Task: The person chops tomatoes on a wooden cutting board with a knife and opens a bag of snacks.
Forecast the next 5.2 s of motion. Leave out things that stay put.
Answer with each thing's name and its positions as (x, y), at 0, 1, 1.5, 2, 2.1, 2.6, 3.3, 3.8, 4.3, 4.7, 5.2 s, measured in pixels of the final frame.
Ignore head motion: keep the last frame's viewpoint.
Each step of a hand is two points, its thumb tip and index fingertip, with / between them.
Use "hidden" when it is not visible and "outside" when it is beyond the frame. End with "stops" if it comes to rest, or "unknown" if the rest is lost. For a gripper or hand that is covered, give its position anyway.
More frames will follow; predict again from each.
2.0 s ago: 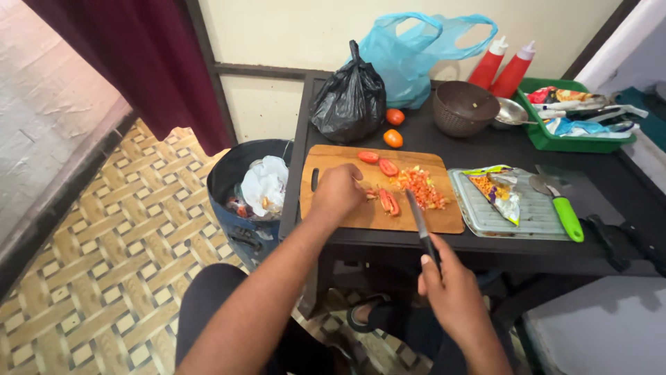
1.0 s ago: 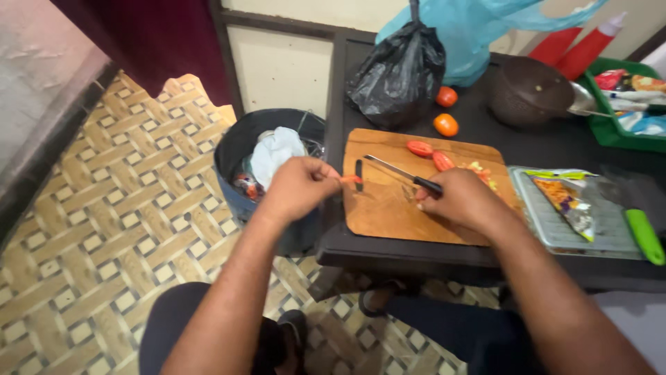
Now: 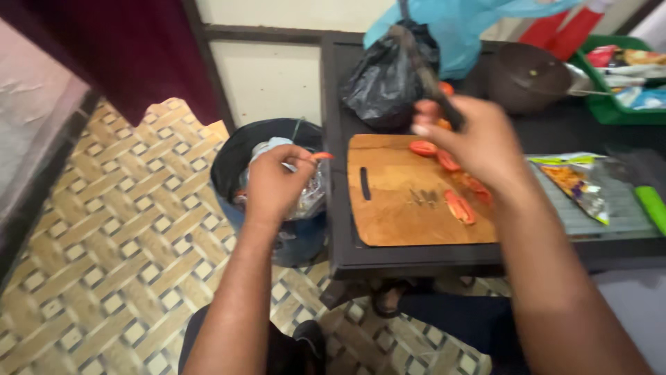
black-handled knife: (429, 79) (497, 160) (365, 66) (259, 83) (256, 84) (271, 85) (508, 151) (508, 180) (478, 198) (498, 194) (516, 230)
thin tomato strip: (322, 156) hidden hidden hidden hidden hidden (438, 170) stops
tomato wedge: (465, 210) (478, 195) (366, 110) (274, 106) (267, 105) (271, 98) (506, 184) (512, 207) (487, 201) (483, 197) (439, 164)
tomato wedge: (454, 204) (454, 204) (454, 204) (454, 204) (454, 204) (454, 204) (454, 204) (459, 203) (425, 176) hidden hidden
left hand: (311, 163)/(310, 162) (459, 197)/(456, 194) (354, 111)/(359, 104) (267, 113)/(270, 105) (262, 111)/(261, 101) (266, 112)/(261, 107) (321, 126)/(318, 113) (447, 203)/(446, 197) (413, 178)/(399, 181) (444, 198)/(451, 182) (435, 173)/(431, 165)
right hand: (423, 133)/(427, 115) (486, 202)/(490, 200) (379, 121)/(373, 110) (277, 108)/(277, 96) (273, 105)/(273, 93) (276, 99)/(276, 90) (508, 187)/(514, 186) (502, 211)/(511, 207) (480, 220)/(501, 211) (488, 209)/(497, 200) (526, 260)/(532, 236)

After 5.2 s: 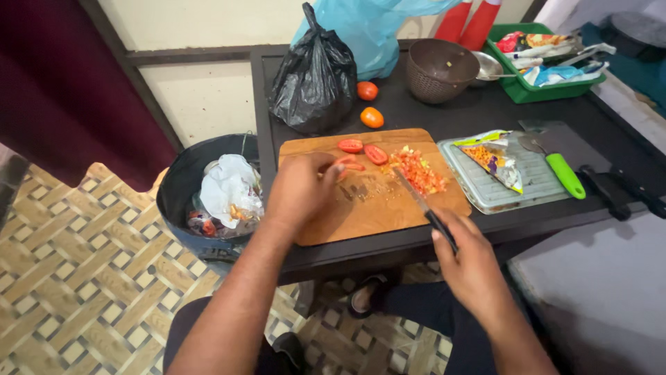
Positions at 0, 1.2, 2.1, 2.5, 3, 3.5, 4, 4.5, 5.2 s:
black-handled knife: (425, 207) (428, 208) (372, 228) (410, 222) (369, 220) (359, 230) (428, 225) (447, 237) (447, 216)
tomato wedge: (344, 159) (329, 168) (311, 152) (306, 151) (303, 150) (308, 151) (389, 192) (402, 204) (385, 199)
left hand: (341, 168)/(339, 162) (327, 175)/(324, 167) (310, 163)/(306, 157) (306, 161)/(300, 155) (302, 162)/(296, 157) (305, 161)/(299, 154) (375, 198)/(373, 194) (403, 214)/(393, 197) (379, 198)/(378, 185)
right hand: (436, 233)/(438, 210) (443, 242)/(443, 215) (383, 267)/(382, 233) (421, 259)/(422, 228) (381, 258)/(383, 227) (376, 271)/(375, 238) (440, 244)/(436, 222) (461, 265)/(462, 245) (461, 243)/(457, 217)

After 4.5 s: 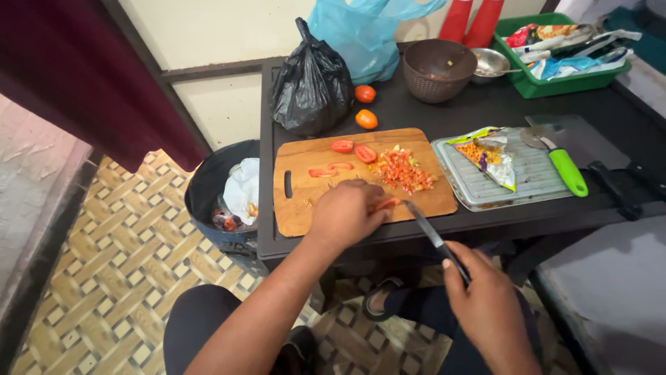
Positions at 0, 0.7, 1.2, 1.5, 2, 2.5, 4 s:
black-handled knife: (434, 237) (433, 216) (402, 216) (392, 213) (400, 233) (387, 215) (392, 208)
tomato wedge: (388, 203) (372, 199) (379, 201) (378, 202) (375, 201) (374, 206) (371, 195)
left hand: (388, 213)/(380, 197) (366, 197)/(367, 185) (379, 207)/(372, 196) (375, 206)/(370, 196) (375, 210)/(365, 204) (370, 209)/(366, 201) (379, 203)/(375, 194)
right hand: (447, 265)/(450, 246) (444, 242)/(445, 217) (410, 245)/(414, 216) (403, 244)/(402, 217) (415, 272)/(412, 241) (399, 247)/(397, 220) (408, 250)/(406, 221)

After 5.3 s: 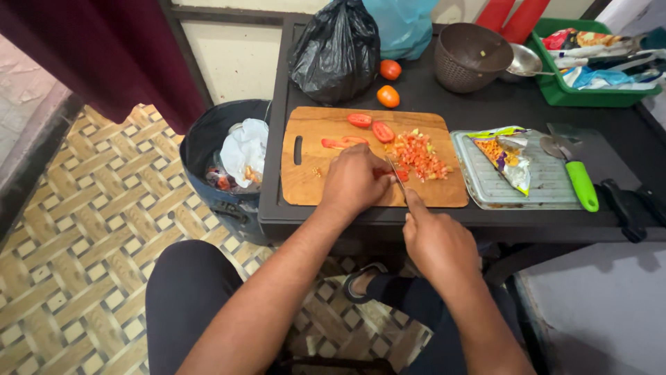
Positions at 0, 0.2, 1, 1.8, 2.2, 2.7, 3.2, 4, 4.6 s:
black-handled knife: (402, 186) (416, 209) (416, 211) (420, 205) (396, 190) (402, 197) (412, 214) (444, 190) (444, 195)
thin tomato strip: (355, 141) (355, 141) (355, 141) (355, 141) (355, 141) (355, 141) (355, 141) (355, 141) (369, 159)
left hand: (392, 180)/(386, 172) (394, 178)/(389, 170) (392, 179)/(389, 172) (391, 181)/(385, 168) (388, 181)/(385, 172) (387, 181)/(383, 175) (384, 177)/(378, 174) (329, 136)/(335, 126) (366, 139)/(363, 132)
right hand: (408, 219)/(411, 190) (429, 250)/(429, 216) (426, 249)/(427, 215) (426, 241)/(430, 209) (401, 218)/(403, 188) (411, 234)/(414, 204) (429, 261)/(427, 222) (462, 202)/(465, 188) (462, 215)/(467, 201)

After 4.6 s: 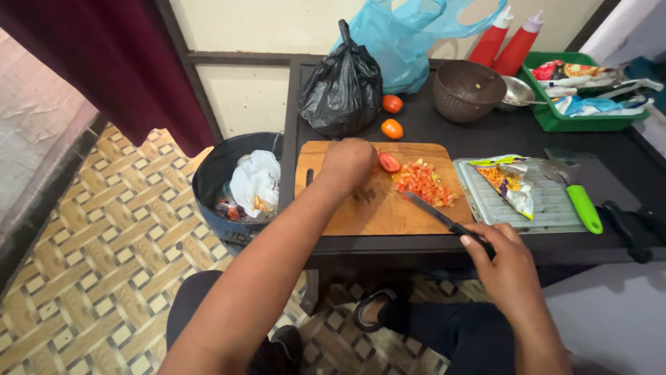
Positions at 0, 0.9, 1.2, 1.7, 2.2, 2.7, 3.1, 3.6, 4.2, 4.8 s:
black-handled knife: (447, 222) (441, 226) (441, 230) (438, 237) (426, 240) (431, 232) (416, 233) (405, 217) (439, 247) (413, 223)
thin tomato strip: (375, 188) (399, 217) (404, 216) (400, 214) (395, 212) (403, 219) (404, 222) (401, 221) (402, 220) (404, 212)
left hand: (371, 168)/(368, 162) (387, 216)/(397, 198) (399, 215)/(395, 210) (387, 193)/(387, 188) (392, 225)/(385, 217) (400, 222)/(396, 216) (400, 220)/(395, 214) (398, 221)/(396, 209) (396, 218)/(401, 213) (402, 215)/(400, 212)
right hand: (466, 241)/(470, 227) (450, 252)/(459, 242) (450, 254)/(461, 245) (447, 261)/(459, 252) (436, 266)/(448, 255) (439, 261)/(446, 241) (422, 269)/(426, 237) (412, 253)/(415, 224) (450, 284)/(452, 248) (423, 267)/(423, 234)

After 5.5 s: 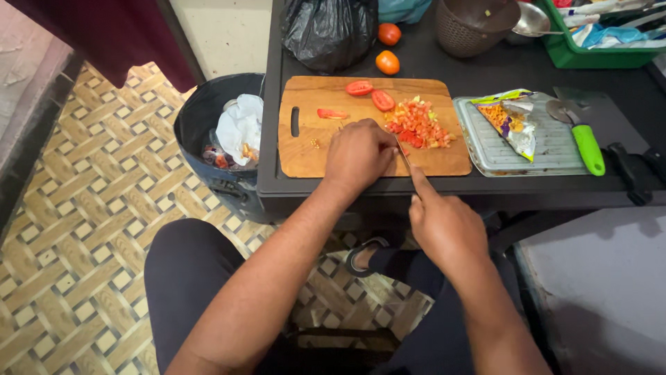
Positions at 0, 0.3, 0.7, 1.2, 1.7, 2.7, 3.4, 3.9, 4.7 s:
black-handled knife: (407, 162) (419, 186) (404, 164) (427, 181) (408, 177) (404, 162) (437, 168) (445, 156) (471, 136)
tomato wedge: (332, 114) (332, 114) (332, 114) (332, 114) (332, 114) (332, 114) (332, 114) (352, 122) (380, 135)
left hand: (394, 152)/(393, 147) (395, 152)/(391, 147) (394, 154)/(392, 148) (397, 153)/(388, 148) (390, 154)/(387, 149) (387, 150)/(388, 146) (382, 130)/(381, 129) (335, 111)/(337, 100) (377, 146)/(368, 143)
right hand: (414, 201)/(416, 166) (432, 229)/(431, 191) (415, 206)/(416, 172) (436, 221)/(438, 182) (418, 227)/(419, 188) (415, 214)/(416, 178) (448, 189)/(453, 167) (457, 170)/(459, 154) (480, 157)/(484, 145)

